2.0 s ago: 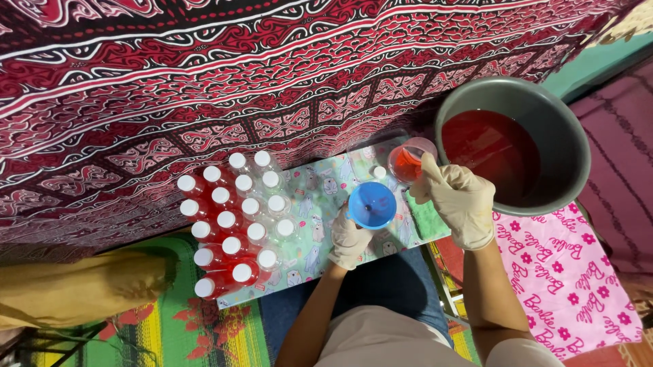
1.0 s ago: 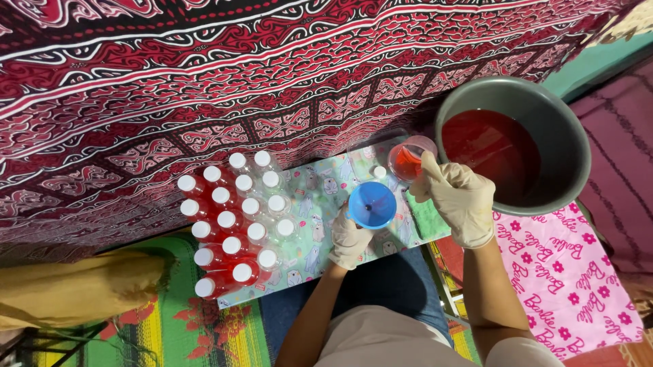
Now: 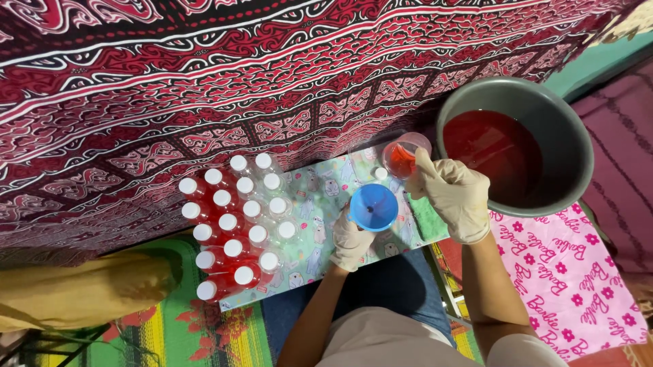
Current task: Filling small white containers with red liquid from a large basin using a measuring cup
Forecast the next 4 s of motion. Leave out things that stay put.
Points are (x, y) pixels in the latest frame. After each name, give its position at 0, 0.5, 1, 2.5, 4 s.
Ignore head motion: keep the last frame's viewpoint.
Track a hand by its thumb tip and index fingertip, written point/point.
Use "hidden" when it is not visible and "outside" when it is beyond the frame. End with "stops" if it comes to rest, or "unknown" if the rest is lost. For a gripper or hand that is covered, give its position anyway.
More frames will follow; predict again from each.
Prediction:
clear plastic measuring cup: (405, 156) (401, 154) (393, 152) (367, 205) (343, 204)
blue funnel on a small bottle: (373, 207) (373, 209) (373, 208) (366, 207) (342, 206)
green cloth: (428, 219) (428, 219) (428, 219) hidden (395, 186)
left hand: (378, 213)/(363, 204) (375, 213)/(361, 205) (375, 214)/(360, 204) (372, 212)/(355, 199) (360, 216)/(341, 208)
right hand: (409, 164)/(412, 177) (411, 168)/(413, 181) (396, 164)/(400, 174) (401, 192)/(404, 221) (366, 186)/(369, 188)

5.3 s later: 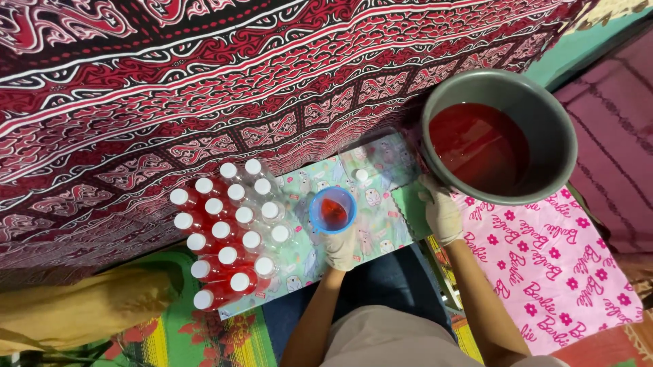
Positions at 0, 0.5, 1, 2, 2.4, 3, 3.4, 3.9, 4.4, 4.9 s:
clear plastic measuring cup: (333, 210) (334, 209) (333, 212) (351, 214) (366, 218) (363, 208) (362, 209) (362, 210) (366, 206) (372, 197)
blue funnel on a small bottle: (333, 212) (333, 211) (332, 213) (351, 215) (363, 219) (362, 211) stops
green cloth: (413, 208) (398, 205) (424, 208) stops
left hand: (349, 206)/(329, 207) (297, 225)/(276, 225) (281, 247)/(258, 245) (367, 210)/(347, 203) (372, 208)/(354, 206) (365, 215)/(348, 211) (363, 218)/(354, 219) (368, 214)/(352, 212) (369, 210)/(355, 206) (368, 216)/(347, 202)
right hand: (417, 190)/(418, 172) (405, 190)/(410, 184) (359, 175)/(366, 174) (388, 159)/(389, 181) (366, 214)/(394, 231) (373, 211)/(394, 232) (377, 211)/(391, 228) (371, 212)/(391, 234) (380, 205)/(390, 218) (386, 200)/(392, 212)

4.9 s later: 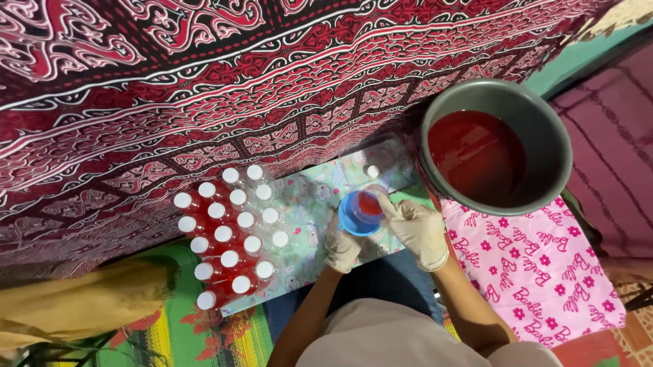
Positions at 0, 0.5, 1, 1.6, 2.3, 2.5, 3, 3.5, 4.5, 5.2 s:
left hand: (366, 219)/(346, 205) (365, 214)/(346, 203) (362, 213)/(344, 205) (353, 221)/(337, 215) (364, 217)/(351, 206) (365, 217)/(351, 207) (367, 220)/(350, 212) (365, 216)/(350, 212) (365, 221)/(346, 205) (367, 222)/(351, 207)
right hand: (384, 207)/(389, 218) (383, 207)/(387, 215) (378, 208)/(386, 220) (382, 211)/(387, 214) (389, 210)/(393, 215) (388, 211)/(392, 217) (387, 213)/(391, 220) (387, 213)/(392, 221) (388, 211)/(409, 228) (381, 211)/(411, 235)

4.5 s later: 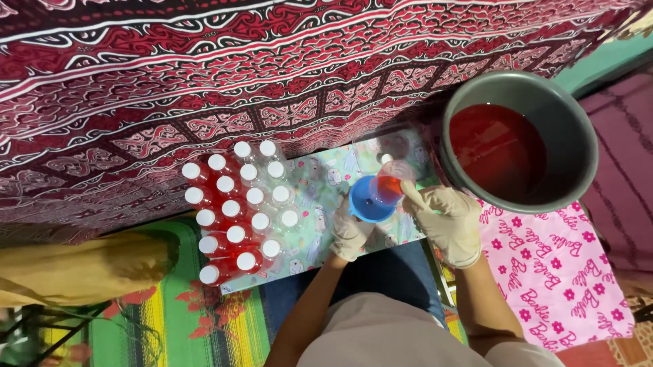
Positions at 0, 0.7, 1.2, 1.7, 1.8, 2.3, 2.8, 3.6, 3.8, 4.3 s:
clear plastic measuring cup: (393, 181) (393, 184) (383, 184) (372, 180) (373, 180) (365, 169) (367, 162) (371, 157) (372, 156) (378, 150)
left hand: (380, 205)/(360, 188) (383, 206)/(366, 190) (384, 204)/(365, 188) (369, 195)/(357, 194) (368, 192)/(357, 193) (377, 206)/(361, 199) (375, 195)/(363, 195) (378, 198)/(364, 192) (384, 202)/(372, 192) (379, 207)/(364, 190)
right hand: (410, 193)/(433, 211) (405, 190)/(437, 217) (400, 201)/(410, 211) (391, 190)/(403, 212) (390, 187)/(405, 212) (390, 178)/(399, 195) (381, 166)/(393, 186) (389, 163)/(398, 183) (396, 158)/(404, 186) (394, 148)/(409, 179)

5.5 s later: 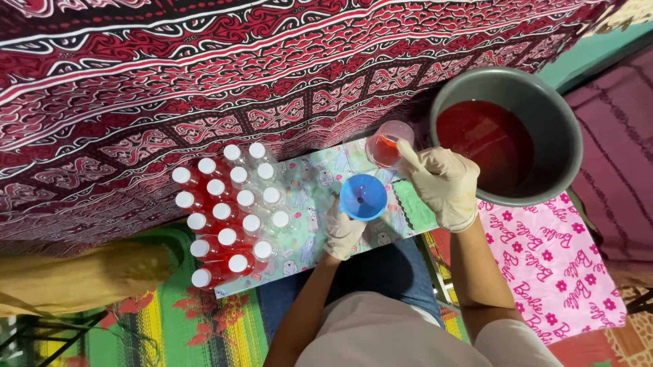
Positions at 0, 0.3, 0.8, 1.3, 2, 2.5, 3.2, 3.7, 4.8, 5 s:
clear plastic measuring cup: (390, 144) (395, 144) (396, 144) (399, 144) (405, 149) (408, 154) (408, 165) (405, 173) (383, 181) (377, 180)
right hand: (410, 151)/(421, 177) (410, 160)/(422, 180) (414, 156)/(424, 176) (413, 154)/(424, 178) (420, 164)/(435, 187) (426, 172)/(435, 190) (430, 180)/(433, 201) (426, 184)/(427, 209) (398, 185)/(421, 219) (392, 188)/(414, 214)

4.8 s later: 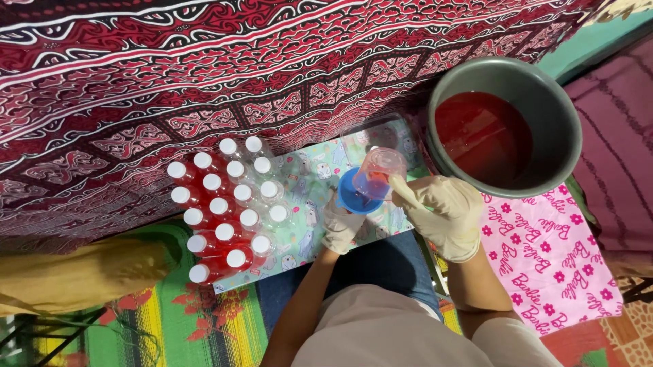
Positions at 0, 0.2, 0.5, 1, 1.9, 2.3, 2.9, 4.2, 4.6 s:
clear plastic measuring cup: (380, 172) (373, 172) (365, 170) (357, 164) (353, 147) (357, 141) (364, 134) (395, 135) (402, 143)
right hand: (395, 177)/(418, 210) (389, 180)/(411, 206) (380, 180)/(407, 202) (369, 172)/(402, 195) (374, 161)/(381, 176) (381, 151)/(390, 173) (388, 139)/(409, 170) (411, 146)/(420, 173) (421, 151)/(428, 179)

